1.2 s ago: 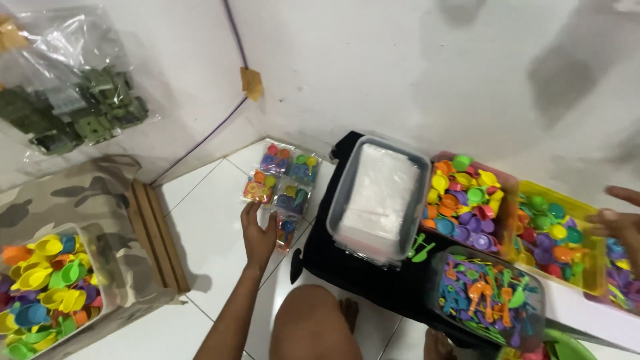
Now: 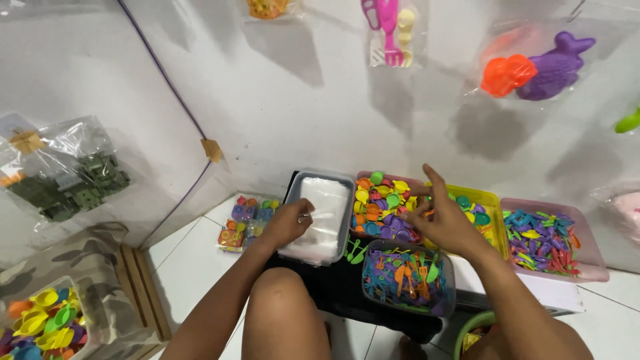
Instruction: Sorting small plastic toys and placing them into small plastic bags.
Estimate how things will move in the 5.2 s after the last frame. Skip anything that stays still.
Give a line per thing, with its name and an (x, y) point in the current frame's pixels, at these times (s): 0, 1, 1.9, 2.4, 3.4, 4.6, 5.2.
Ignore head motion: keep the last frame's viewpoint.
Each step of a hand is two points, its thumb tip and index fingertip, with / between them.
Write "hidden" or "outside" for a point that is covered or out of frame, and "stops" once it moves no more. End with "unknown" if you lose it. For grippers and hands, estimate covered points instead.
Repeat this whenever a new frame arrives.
small clear plastic bag: (320, 215) (406, 206) (413, 210) (414, 210) (424, 218) (436, 216) (435, 216)
left hand: (308, 221)/(312, 212) (410, 183)/(409, 178) (412, 180)/(412, 178) (425, 186)/(399, 146) (420, 184)/(416, 176) (439, 186)/(431, 175) (438, 185)/(433, 179)
right hand: (407, 219)/(430, 167) (426, 186)/(428, 178) (411, 188)/(423, 179) (446, 173)/(432, 169) (619, 205)/(609, 200) outside outside

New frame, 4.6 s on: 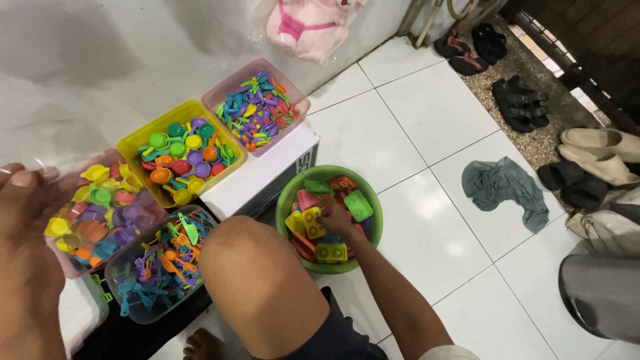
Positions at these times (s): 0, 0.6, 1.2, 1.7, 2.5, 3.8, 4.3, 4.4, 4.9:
small clear plastic bag: (85, 200) (77, 205) (79, 208) (100, 201) (70, 237) (81, 235) (85, 228) (88, 226) (80, 234)
blue toy stove with yellow burners: (331, 239) (331, 239) (333, 213) (326, 169) (18, 138) (34, 169) (28, 176) stops
yellow toy stove: (313, 222) (322, 205) (321, 203) (321, 203) hidden hidden hidden hidden hidden
left hand: (27, 179)/(19, 169) (17, 182)/(16, 175) (16, 186)/outside (47, 173)/(46, 164) (49, 212)/(48, 199) (46, 213)/(60, 200) (47, 207)/(58, 198) (48, 207)/(61, 199) (23, 210)/(50, 201)
right hand: (320, 221)/(319, 207) (333, 212)/(337, 202) (340, 212)/(334, 205) (345, 176)/(341, 161) (60, 122)/(49, 95) (79, 153)/(67, 139) (65, 158)/(65, 144) (60, 171)/(57, 142) (61, 170)/(59, 140)

